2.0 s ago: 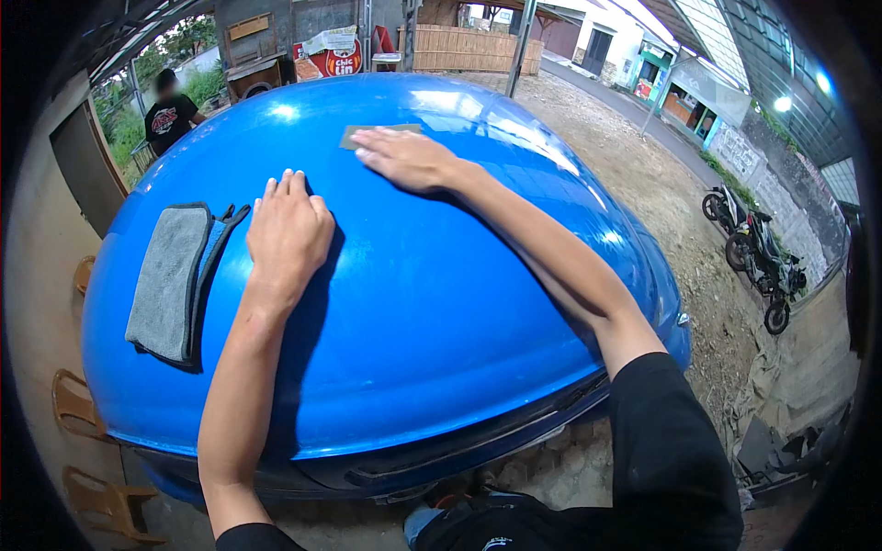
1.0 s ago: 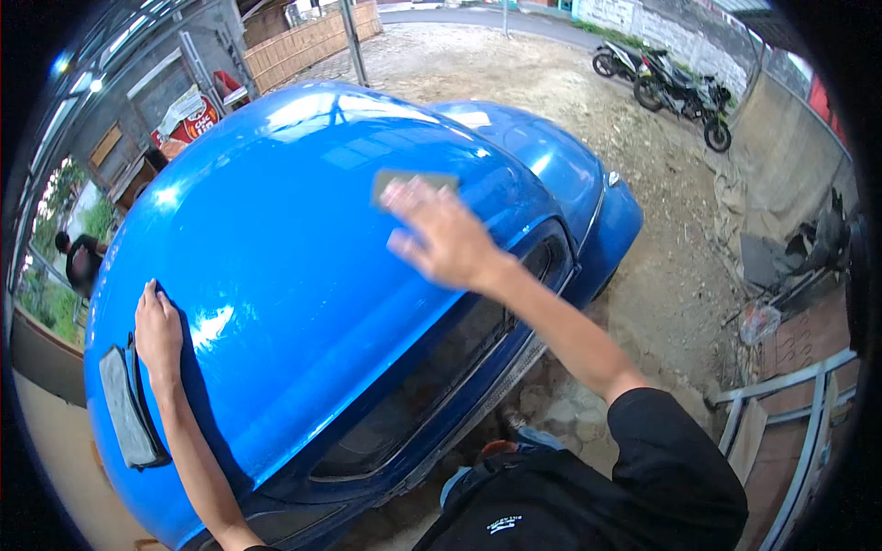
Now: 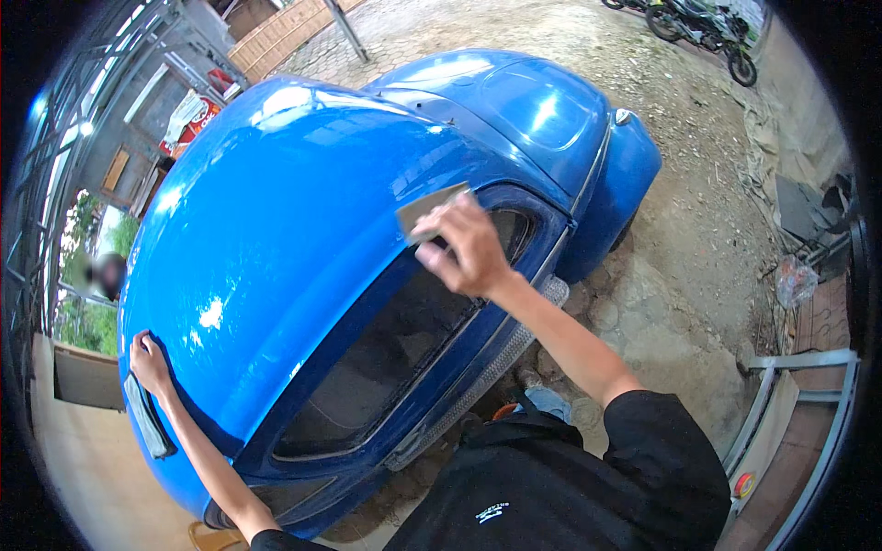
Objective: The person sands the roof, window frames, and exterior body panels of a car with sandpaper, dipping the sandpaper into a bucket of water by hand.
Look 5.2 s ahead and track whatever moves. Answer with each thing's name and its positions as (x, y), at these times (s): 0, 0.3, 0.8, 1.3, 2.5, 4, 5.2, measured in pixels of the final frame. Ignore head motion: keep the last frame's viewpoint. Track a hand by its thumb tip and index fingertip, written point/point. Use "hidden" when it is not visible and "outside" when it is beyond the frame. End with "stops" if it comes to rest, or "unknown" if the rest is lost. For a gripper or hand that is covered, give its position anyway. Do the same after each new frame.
grey-green sandpaper sheet: (430, 211) (494, 174) (277, 391) (229, 393) (193, 360) hidden (524, 209)
left hand: (143, 336)/(142, 330) (182, 380)/(174, 366) (214, 456)/(225, 458) (238, 457)/(245, 459) (247, 457)/(253, 455) (257, 403)/(261, 407) (407, 242)/(397, 245)
right hand: (423, 250)/(425, 232) (491, 183)/(496, 178) (295, 424)/(265, 411) (277, 469)/(242, 428) (191, 366)/(174, 350) (430, 217)/(440, 216) (527, 209)/(524, 210)

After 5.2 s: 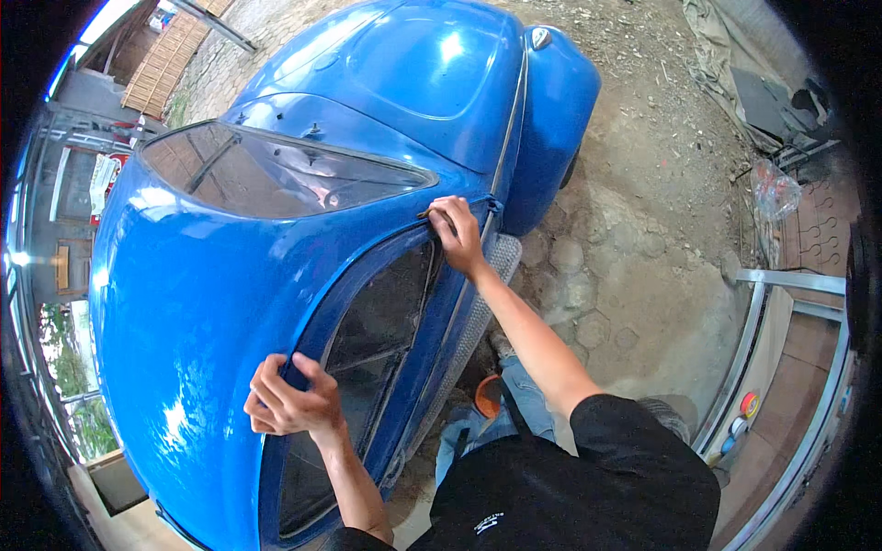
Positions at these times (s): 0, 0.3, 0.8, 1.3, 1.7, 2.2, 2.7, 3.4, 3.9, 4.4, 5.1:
grey-green sandpaper sheet: (431, 214) (458, 207) (389, 220) (274, 448) (265, 512) (265, 531) (285, 351) (265, 528) (157, 468) (150, 458) (177, 475)
left hand: (291, 354)/(282, 361) (294, 347)/(286, 356) (321, 351)/(305, 343) (277, 495)/(267, 493) (270, 531)/(264, 528) (271, 540)/(262, 536) (278, 506)/(259, 501) (280, 532)/(260, 534) (281, 542)/(264, 538) (263, 538)/(251, 528) (266, 537)/(259, 526)
right hand: (434, 214)/(432, 214) (453, 206)/(452, 207) (385, 223)/(382, 220) (278, 452)/(268, 453) (271, 514)/(262, 517) (275, 532)/(263, 533) (283, 354)/(281, 345) (282, 530)/(261, 532) (164, 465)/(161, 470) (173, 464)/(148, 455) (146, 472)/(137, 461)

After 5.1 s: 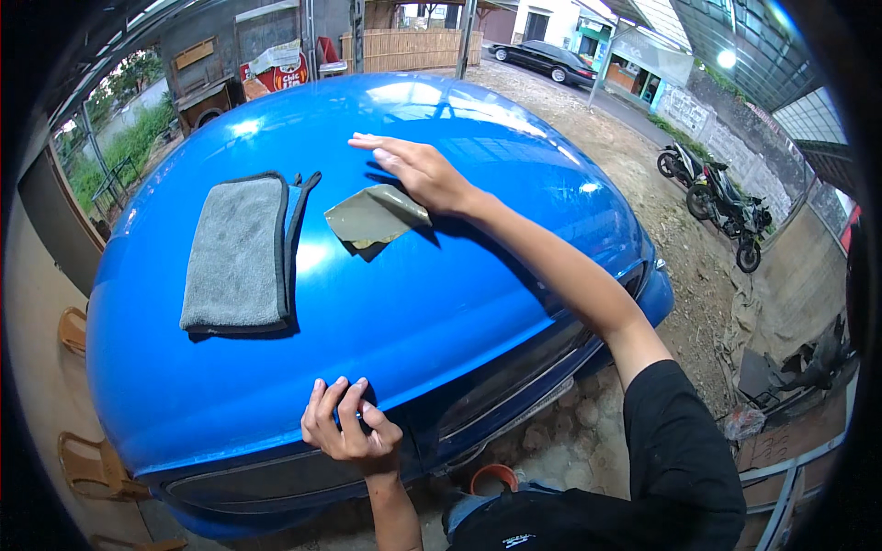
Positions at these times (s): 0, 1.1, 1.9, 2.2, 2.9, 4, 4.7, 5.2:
grey-green sandpaper sheet: (376, 218) (356, 265) (410, 139) (317, 266) (463, 341) (587, 266) (612, 287) (610, 318)
left hand: (362, 405)/(361, 386) (360, 405)/(358, 389) (365, 409)/(362, 390) (351, 405)/(344, 390) (421, 363)/(418, 358) (447, 335)/(429, 333) (564, 298)/(557, 280) (605, 279)/(599, 273)
right hand: (376, 159)/(355, 144) (367, 310)/(340, 252) (404, 156)/(403, 126) (329, 326)/(304, 261) (470, 364)/(465, 342) (588, 269)/(586, 264) (618, 291)/(614, 288) (609, 323)/(607, 320)

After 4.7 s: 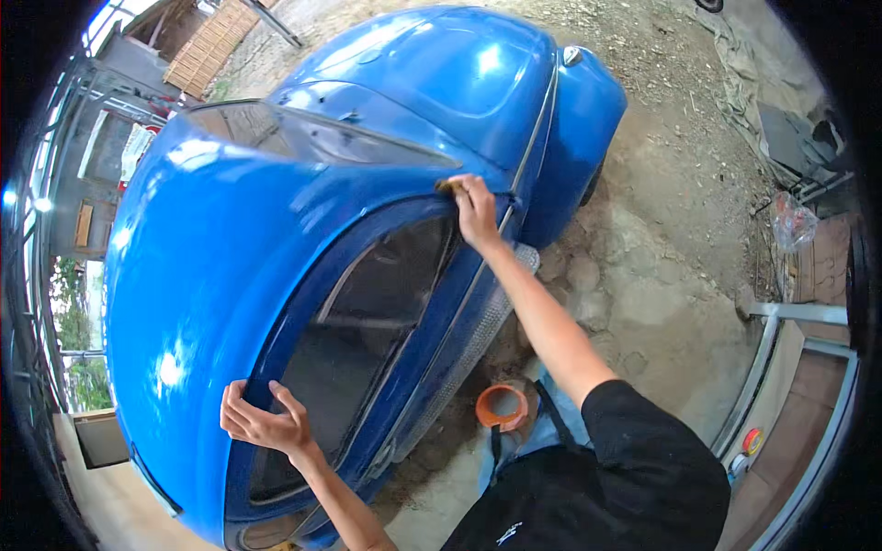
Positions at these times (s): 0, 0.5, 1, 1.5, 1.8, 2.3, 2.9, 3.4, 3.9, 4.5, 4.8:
grey-green sandpaper sheet: (448, 186) (504, 199) (450, 196) (438, 199) (356, 202) (305, 218) (448, 172) (428, 161) (403, 149) (354, 213) (398, 204)
left hand: (267, 381)/(241, 379) (327, 283)/(307, 288) (329, 280)/(320, 287) (354, 270)/(351, 267) (354, 275)/(356, 272) (333, 291)/(336, 294) (362, 236)/(360, 243) (368, 233)/(366, 237) (374, 233)/(371, 238) (374, 242)/(370, 246) (381, 245)/(379, 250)
right hand: (460, 186)/(454, 182) (504, 209)/(501, 203) (467, 210)/(460, 196) (454, 215)/(438, 195) (387, 232)/(360, 214) (343, 242)/(309, 225) (466, 182)/(444, 175) (444, 177)/(426, 169) (419, 164)/(402, 159) (399, 218)/(359, 216) (425, 209)/(392, 215)

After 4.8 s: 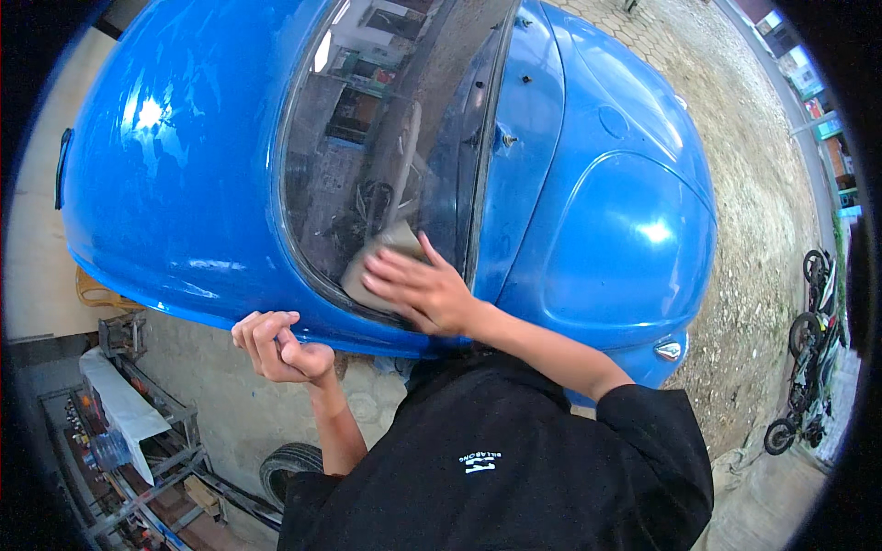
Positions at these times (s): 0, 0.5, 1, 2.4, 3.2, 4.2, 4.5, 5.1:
grey-green sandpaper sheet: (386, 267) (428, 255) (198, 87) (209, 167) (246, 16) (241, 21) (219, 92) (229, 43)
left hand: (282, 335)/(290, 316) (286, 326)/(298, 310) (284, 305)/(275, 286) (164, 212)/(146, 183) (161, 204)/(149, 175) (167, 200)/(147, 178) (171, 202)/(148, 180) (185, 189)/(157, 168)
right hand: (391, 300)/(365, 273) (430, 283)/(410, 261) (223, 114)/(191, 103) (212, 199)/(176, 176) (221, 65)/(225, 21) (210, 75)/(217, 24) (208, 134)/(195, 77) (216, 88)/(206, 42)

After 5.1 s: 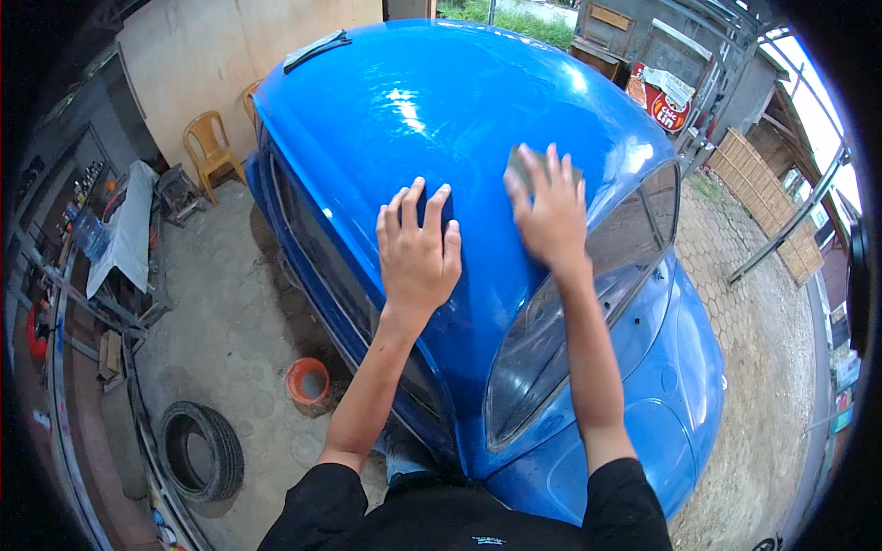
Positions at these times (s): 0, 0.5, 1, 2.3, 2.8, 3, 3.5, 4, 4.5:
grey-green sandpaper sheet: (537, 172) (494, 313) (516, 406) (323, 404) (321, 328) (349, 214) (411, 164) (424, 169) (395, 112)
left hand: (449, 224)/(445, 190) (453, 223)/(448, 193) (446, 322)/(457, 311) (326, 492)/(318, 493) (282, 457)/(283, 457) (255, 386)/(257, 387) (285, 250)/(295, 244) (351, 127)/(363, 113) (347, 128)/(348, 111)
right hand: (509, 188)/(525, 152) (467, 335)/(456, 304) (500, 421)/(506, 397) (324, 406)/(324, 398) (314, 325)/(325, 320) (347, 223)/(340, 197) (375, 202)/(387, 164) (403, 188)/(409, 145) (383, 124)/(389, 104)

